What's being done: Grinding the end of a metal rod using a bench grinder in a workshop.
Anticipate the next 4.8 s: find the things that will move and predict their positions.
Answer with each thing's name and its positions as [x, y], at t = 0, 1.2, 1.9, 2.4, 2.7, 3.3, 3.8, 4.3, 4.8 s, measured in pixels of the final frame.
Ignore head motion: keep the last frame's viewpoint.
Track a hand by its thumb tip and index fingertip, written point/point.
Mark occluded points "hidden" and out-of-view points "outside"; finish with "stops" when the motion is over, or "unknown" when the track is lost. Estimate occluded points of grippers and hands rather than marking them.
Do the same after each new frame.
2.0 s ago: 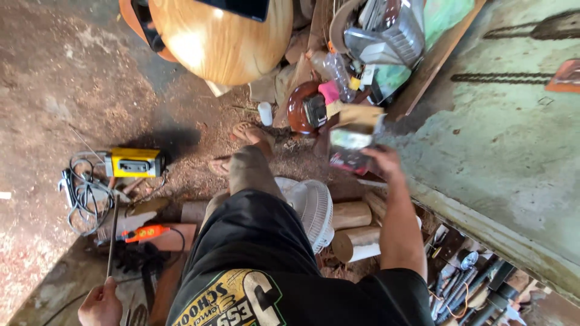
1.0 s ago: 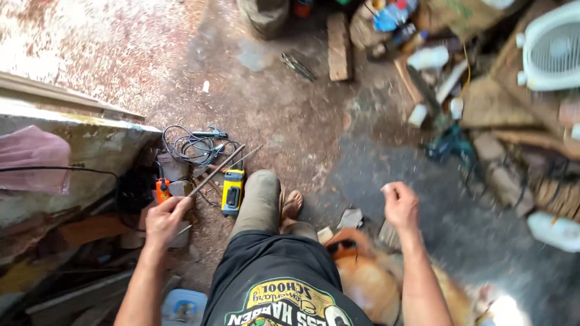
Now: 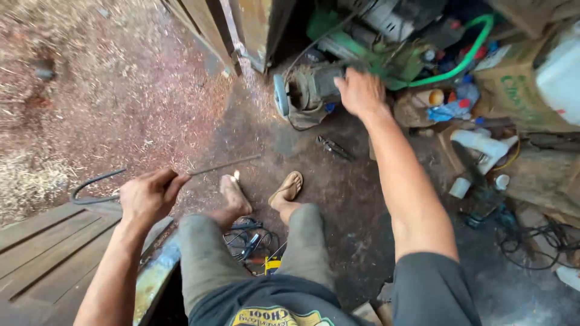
long hooked metal rod: [177, 177] [222, 117] [225, 115] [227, 115] [227, 116] [227, 119] [227, 120] [218, 122] [226, 123]
left hand: [189, 178]/[177, 182] [230, 117]/[220, 120] [234, 116]/[222, 120] [233, 115]/[224, 116] [234, 116]/[224, 117] [233, 120]/[224, 120] [233, 121]/[224, 123] [227, 126]/[222, 123] [231, 121]/[228, 124]
right hand: [336, 81]/[348, 83] [251, 113]/[237, 109] [254, 108]/[243, 113] [253, 108]/[244, 113] [253, 109]/[244, 114] [253, 112]/[244, 116] [254, 113]/[244, 117] [240, 132]/[234, 124] [236, 131]/[239, 125]

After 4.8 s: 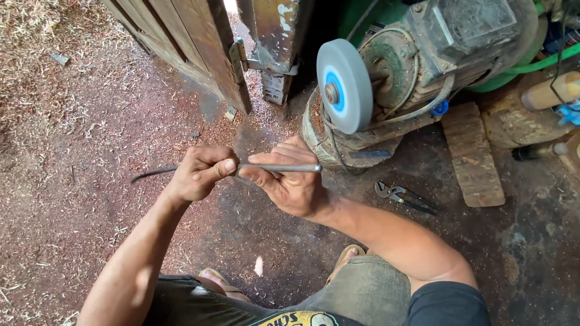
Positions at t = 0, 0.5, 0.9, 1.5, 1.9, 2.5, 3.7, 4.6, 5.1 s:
long hooked metal rod: [222, 168] [218, 152] [213, 156] [217, 158] [218, 160] [160, 162] [245, 210] [225, 201] [239, 211]
short straight metal rod: hidden hidden [277, 156] [275, 156] [274, 159] hidden [406, 198] [382, 209] [382, 215]
left hand: [235, 165]/[231, 174] [230, 154]/[221, 161] [237, 146]/[209, 168] [240, 150]/[212, 173] [241, 152]/[212, 174] [174, 155]/[171, 164] [257, 215]/[261, 209] [235, 208]/[234, 198] [260, 223]/[260, 205]
right hand: [244, 178]/[251, 164] [262, 145]/[250, 146] [276, 126]/[257, 139] [279, 127]/[264, 139] [279, 130]/[264, 142] outside [445, 181]/[481, 118] [380, 234]/[367, 207] [381, 236]/[367, 225]

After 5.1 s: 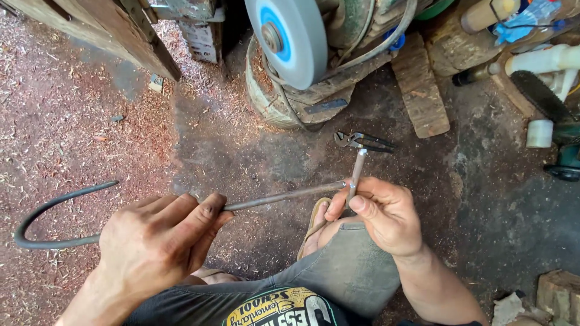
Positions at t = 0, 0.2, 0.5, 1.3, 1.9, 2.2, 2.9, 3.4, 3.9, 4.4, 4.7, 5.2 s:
long hooked metal rod: [195, 214] [200, 213] [200, 213] [200, 214] [200, 213] [201, 212] [205, 214] [208, 207] [211, 202] [232, 168] [235, 160] [237, 160]
short straight metal rod: [355, 178] [352, 178] [350, 180] [349, 179] [348, 177] [347, 177] [354, 179] [350, 177] [344, 178] [296, 188] [307, 186] [313, 184]
left hand: [224, 221]/[219, 200] [226, 221]/[221, 199] [225, 219]/[222, 197] [225, 219]/[223, 198] [224, 219]/[222, 198] [227, 218]/[223, 198] [230, 222]/[229, 194] [232, 213]/[231, 190] [234, 204]/[231, 188] [234, 168]/[240, 170] [242, 158]/[245, 155] [244, 159]/[243, 149]
right hand: [357, 201]/[341, 192] [353, 200]/[339, 196] [350, 201]/[334, 207] [349, 201]/[334, 205] [350, 203]/[336, 177] [351, 200]/[335, 179] [355, 201]/[341, 179] [354, 202]/[339, 179] [350, 202]/[338, 178] [296, 201]/[286, 197] [306, 198]/[295, 190] [311, 197]/[299, 186]

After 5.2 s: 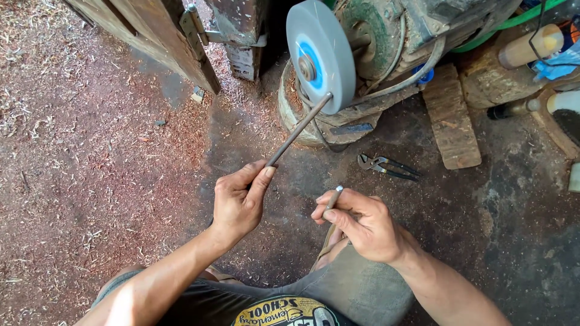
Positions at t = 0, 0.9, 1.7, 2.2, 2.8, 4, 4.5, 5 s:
long hooked metal rod: [264, 171] [226, 162] [245, 160] [246, 161] [248, 174] [275, 160] [272, 161] [269, 162]
short straight metal rod: [333, 201] [336, 196] [335, 196] [333, 194] [335, 197] [344, 203] [343, 198] [339, 190]
left hand: [270, 171]/[270, 162] [246, 151]/[239, 147] [260, 150]/[254, 146] [261, 151]/[257, 149] [257, 168]/[258, 173] [277, 157]/[276, 176] [275, 155]/[274, 173] [272, 157]/[271, 176]
right hand: [329, 214]/[319, 202] [331, 210]/[322, 205] [330, 210]/[320, 202] [330, 208]/[320, 199] [331, 210]/[321, 203] [340, 216]/[330, 207] [338, 212]/[329, 203] [336, 205]/[328, 189]

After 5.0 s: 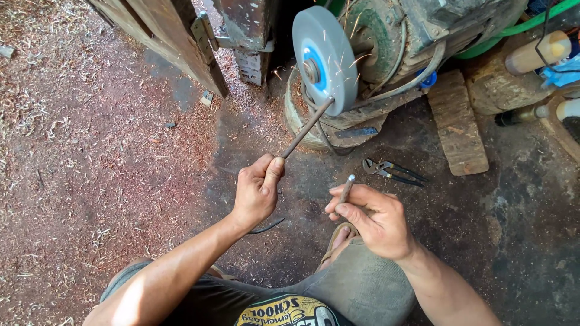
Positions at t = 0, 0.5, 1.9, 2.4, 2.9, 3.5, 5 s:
long hooked metal rod: [276, 165] [234, 199] [229, 198] [228, 197] [228, 198] [229, 198] [220, 199]
short straight metal rod: [344, 193] [369, 192] [350, 198] [347, 194] [346, 197] [342, 204] [344, 199]
left hand: [280, 160]/[278, 179] [260, 203]/[244, 200] [260, 202]/[241, 201] [260, 201]/[242, 199] [259, 202]/[242, 200] [253, 205]/[242, 203] [254, 205]/[234, 201]
right hand: [342, 208]/[334, 192] [363, 211]/[365, 180] [349, 216]/[341, 186] [346, 210]/[337, 183] [346, 212]/[335, 186] [342, 221]/[331, 195] [344, 218]/[348, 170]

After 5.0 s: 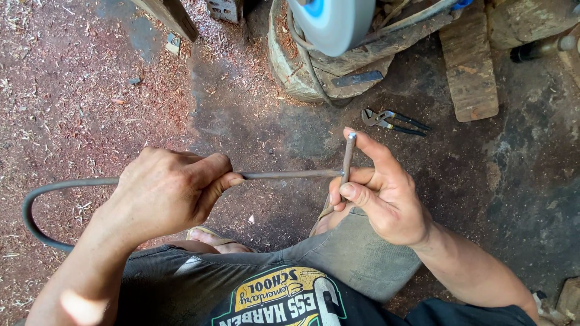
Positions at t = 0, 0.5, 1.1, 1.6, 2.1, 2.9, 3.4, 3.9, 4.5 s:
long hooked metal rod: [195, 178] [181, 175] [234, 160] [218, 49] [216, 12] [222, 12] [224, 14] [222, 16] [225, 19]
short straight metal rod: [347, 167] [357, 171] [316, 166] [326, 28] outside outside stops
left hand: [238, 182]/[213, 178] [211, 175]/[190, 177] [285, 154]/[272, 144] [278, 31]/[267, 57] outside/[272, 1] outside/[276, 0] outside/[276, 1] outside outside/[278, 2]
right hand: [347, 189]/[351, 132] [361, 191]/[363, 128] [345, 180]/[331, 164] [388, 22]/outside outside outside outside outside outside

